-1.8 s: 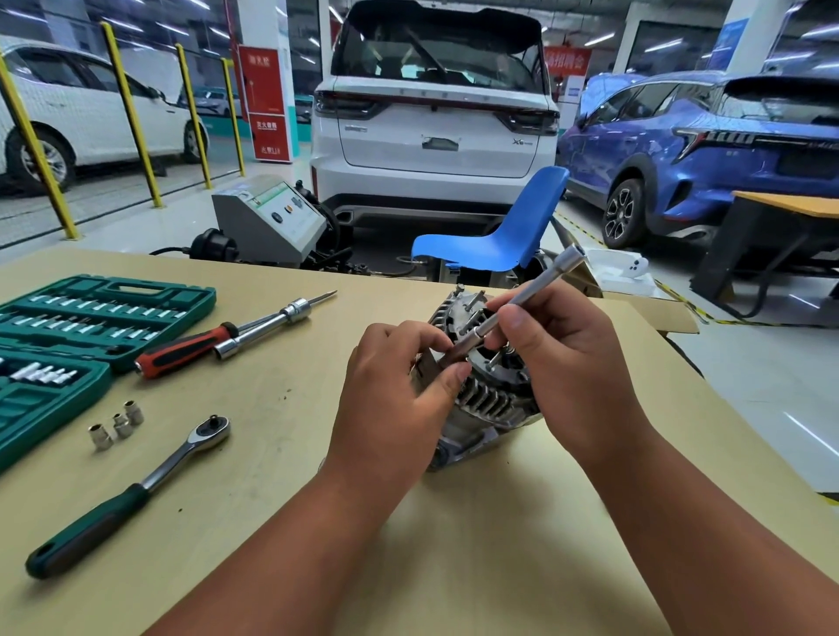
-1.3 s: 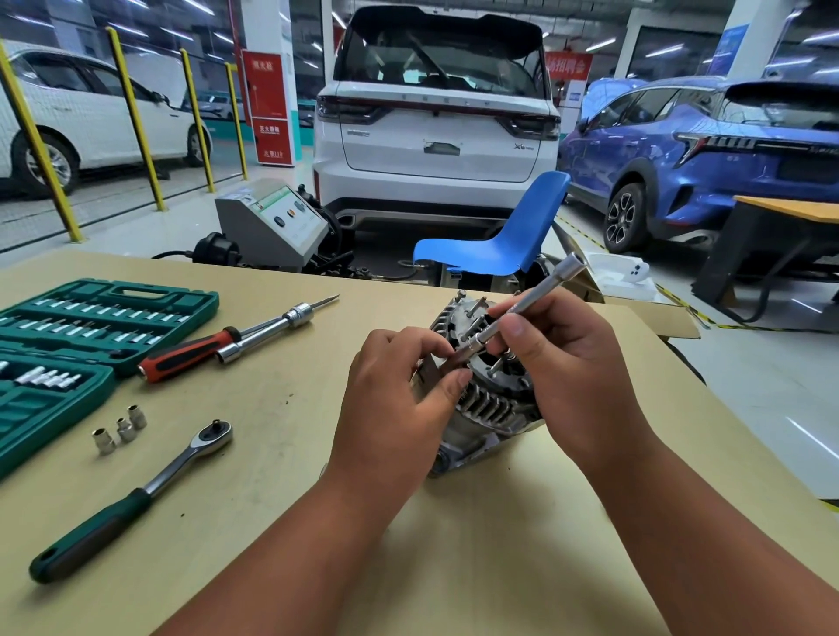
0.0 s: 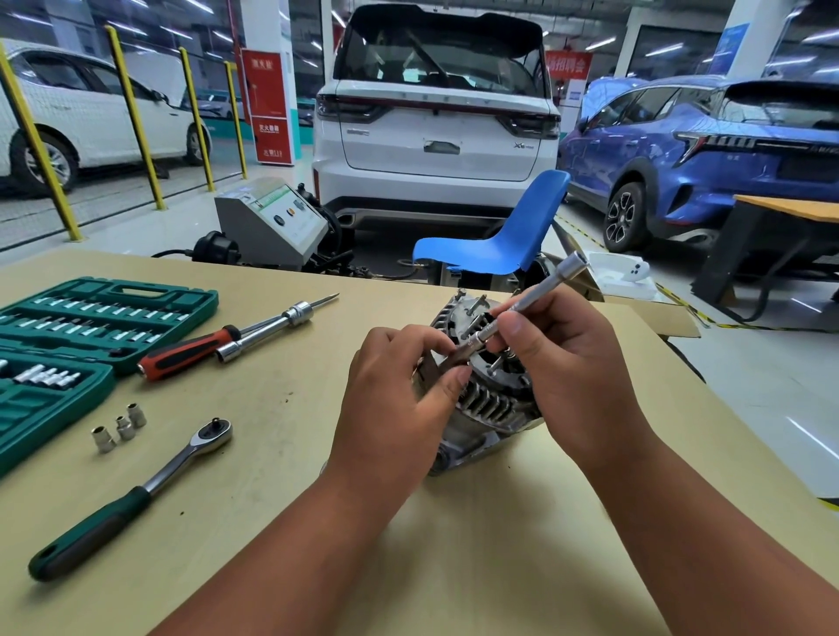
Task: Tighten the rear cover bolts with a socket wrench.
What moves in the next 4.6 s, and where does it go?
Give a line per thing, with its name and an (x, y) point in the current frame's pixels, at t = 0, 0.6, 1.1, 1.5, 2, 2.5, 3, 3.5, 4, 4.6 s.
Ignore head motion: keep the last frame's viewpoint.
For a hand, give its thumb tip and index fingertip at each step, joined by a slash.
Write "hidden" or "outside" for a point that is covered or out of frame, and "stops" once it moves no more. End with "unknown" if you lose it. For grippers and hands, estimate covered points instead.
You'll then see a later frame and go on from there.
silver socket extension bar: (515, 308) (510, 307) (509, 306) (518, 313) (520, 311) (519, 311) (635, 303) (616, 337) (623, 345) (613, 338)
metal alternator: (478, 391) (478, 391) (479, 392) (478, 389) (477, 386) (477, 384) (492, 373) stops
left hand: (459, 369)/(454, 343) (459, 368)/(452, 345) (453, 364)/(456, 346) (474, 379)/(433, 302) (485, 387)/(437, 308) (485, 388)/(437, 309) (473, 381)/(434, 306) (470, 382)/(434, 309) (470, 380)/(435, 310) (477, 386)/(445, 313)
right hand: (500, 313)/(493, 314) (496, 314)/(487, 308) (495, 320)/(481, 311) (492, 320)/(493, 319) (500, 315)/(489, 309) (497, 315)/(492, 316) (625, 284)/(609, 316) (595, 331)/(593, 348) (611, 340)/(588, 339) (632, 317)/(601, 319)

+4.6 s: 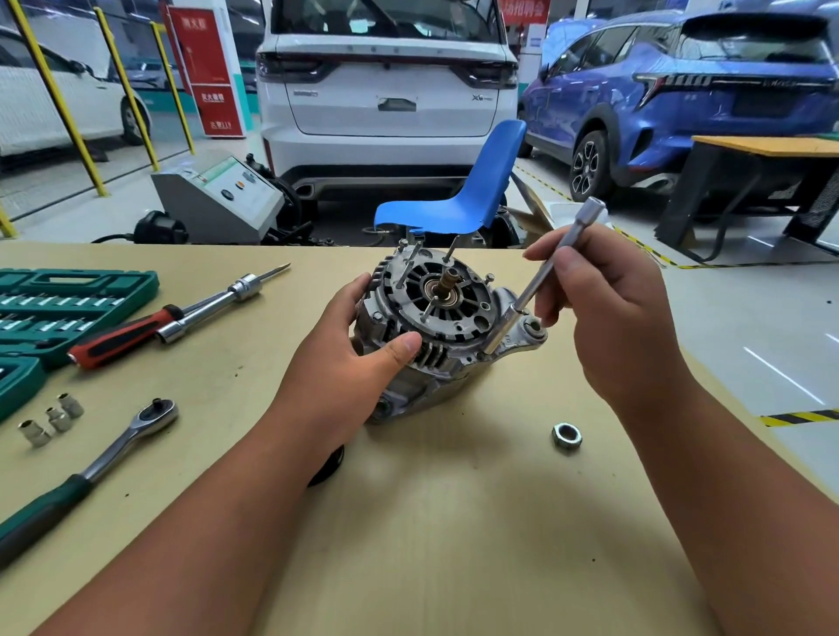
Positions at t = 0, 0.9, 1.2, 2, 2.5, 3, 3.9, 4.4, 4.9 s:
right hand: (560, 250)/(531, 255) (565, 231)/(548, 241) (566, 236)/(549, 250) (546, 251)/(549, 257) (544, 261)/(525, 260) (554, 264)/(523, 263) (556, 245)/(542, 242) (557, 242)/(570, 262) (573, 241)/(541, 246)

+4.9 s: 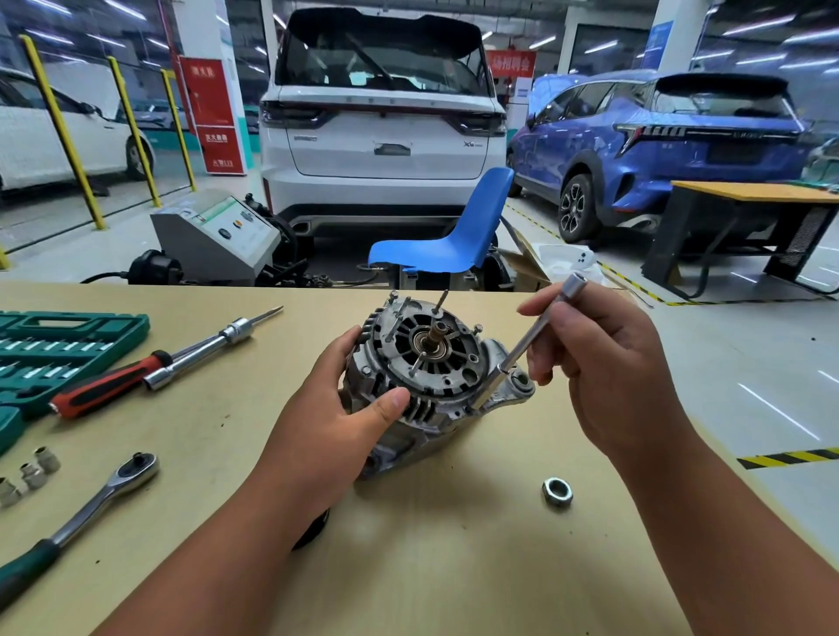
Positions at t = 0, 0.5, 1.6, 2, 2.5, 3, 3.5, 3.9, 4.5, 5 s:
silver socket extension bar: (528, 338) (531, 331) (525, 340) (524, 339) (517, 331) (518, 332) (524, 336) (519, 337) (515, 329) (483, 340)
left hand: (407, 390)/(370, 319) (407, 389)/(369, 319) (404, 392)/(372, 319) (405, 393)/(373, 319) (404, 392)/(372, 320) (405, 393)/(372, 320) (404, 393)/(374, 322) (404, 392)/(372, 320) (401, 389)/(371, 316) (369, 382)/(358, 323)
right hand: (554, 303)/(524, 307) (550, 305)/(520, 305) (536, 302)/(530, 317) (546, 302)/(514, 305) (519, 324)/(493, 330) (518, 328)/(498, 336) (512, 324)/(508, 340) (512, 319)/(501, 339) (505, 323)/(494, 300) (465, 361)/(472, 343)

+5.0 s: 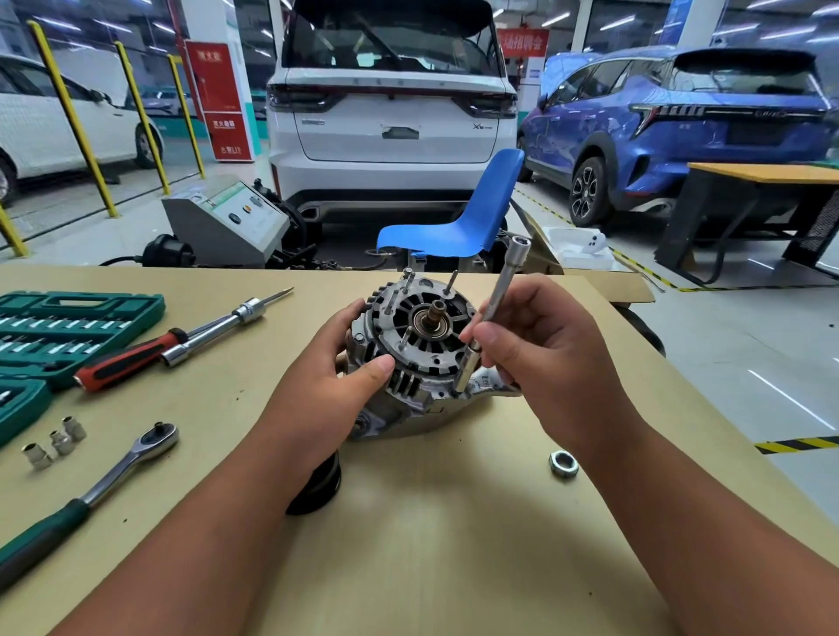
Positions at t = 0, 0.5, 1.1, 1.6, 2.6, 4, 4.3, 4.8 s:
silver socket extension bar: (492, 312) (494, 321) (498, 319) (515, 329) (496, 327) (500, 344) (502, 349) (509, 360)
metal alternator: (423, 354) (421, 356) (417, 358) (418, 352) (409, 322) stops
left hand: (379, 357)/(367, 299) (385, 357)/(371, 295) (384, 356)/(372, 294) (387, 354)/(373, 292) (474, 348)/(458, 365) (479, 368)/(480, 366) (477, 374)/(464, 373) (477, 377)/(475, 370)
right hand: (474, 332)/(481, 315) (474, 329)/(464, 333) (475, 329)/(484, 335) (480, 323)/(451, 323) (471, 335)/(458, 316) (471, 329)/(497, 347) (471, 333)/(476, 331) (469, 333)/(461, 317)

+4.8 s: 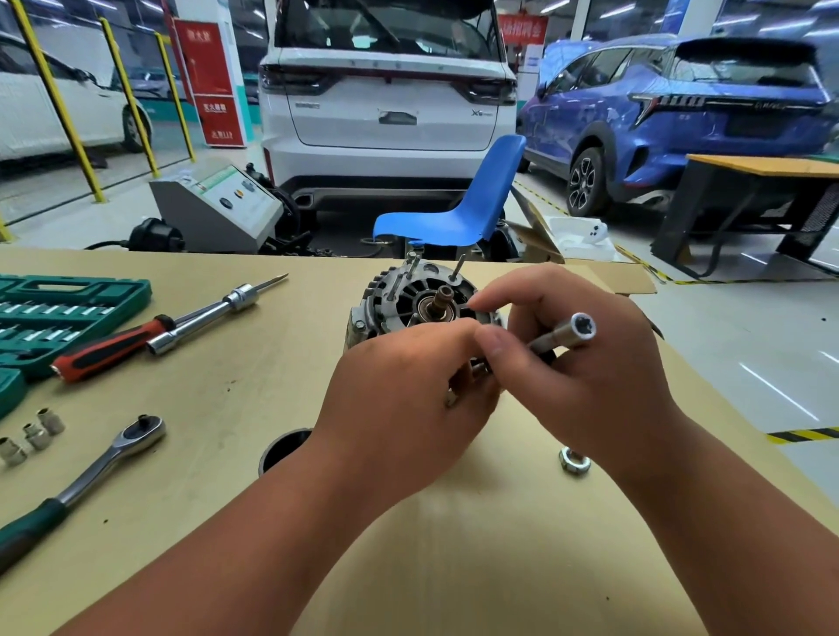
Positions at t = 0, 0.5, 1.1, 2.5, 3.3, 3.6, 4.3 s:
silver socket extension bar: (527, 350) (533, 349) (532, 338) (515, 332) (511, 332) (528, 343) (521, 333)
left hand: (490, 369)/(487, 360) (489, 358)/(483, 362) (485, 368)/(483, 340) (481, 362)/(476, 347) (482, 371)/(492, 339) (484, 360)/(474, 351) (483, 363)/(485, 347)
right hand: (485, 320)/(477, 302) (485, 319)/(467, 307) (482, 318)/(454, 277) (474, 337)/(446, 303) (484, 341)/(440, 303) (469, 336)/(442, 307) (481, 335)/(444, 302)

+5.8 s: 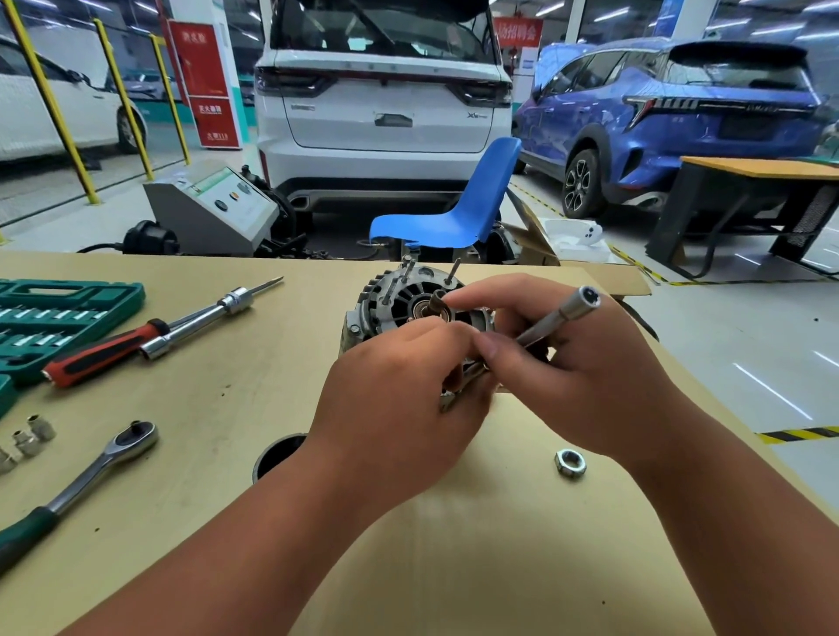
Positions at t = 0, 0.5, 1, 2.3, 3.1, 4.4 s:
left hand: (482, 365)/(471, 366) (483, 371)/(479, 358) (481, 366)/(476, 357) (484, 372)/(491, 366) (483, 371)/(493, 348) (488, 375)/(491, 353)
right hand: (479, 330)/(446, 301) (481, 341)/(445, 307) (485, 344)/(440, 309) (487, 339)/(451, 317) (486, 344)/(450, 314) (491, 336)/(458, 314)

